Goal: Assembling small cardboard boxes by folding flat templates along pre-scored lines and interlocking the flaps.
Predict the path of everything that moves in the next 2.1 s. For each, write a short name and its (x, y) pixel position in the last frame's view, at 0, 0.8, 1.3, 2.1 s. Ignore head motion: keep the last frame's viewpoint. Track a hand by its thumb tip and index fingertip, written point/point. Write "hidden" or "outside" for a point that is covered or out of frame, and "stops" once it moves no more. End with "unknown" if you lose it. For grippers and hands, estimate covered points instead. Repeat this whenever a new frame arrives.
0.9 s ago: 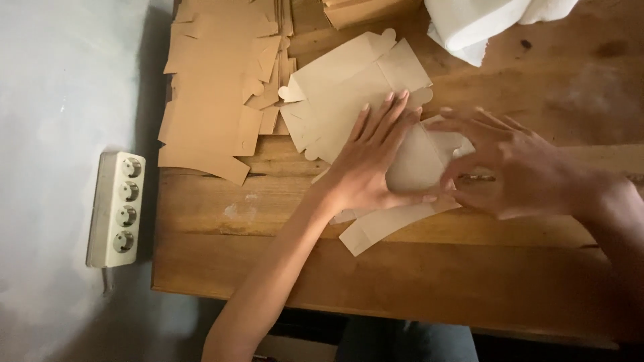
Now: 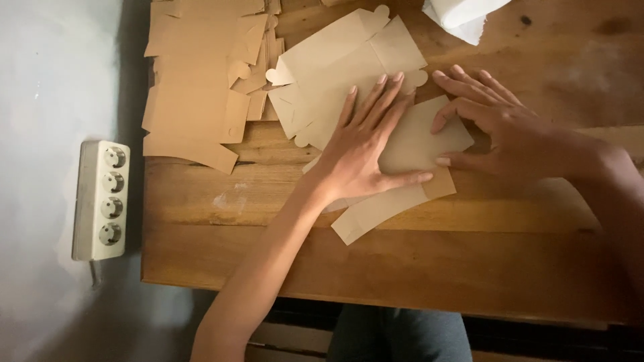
right hand: (443, 166)/(438, 140) (453, 191)/(431, 142) (448, 179)/(431, 140) (453, 184)/(433, 140)

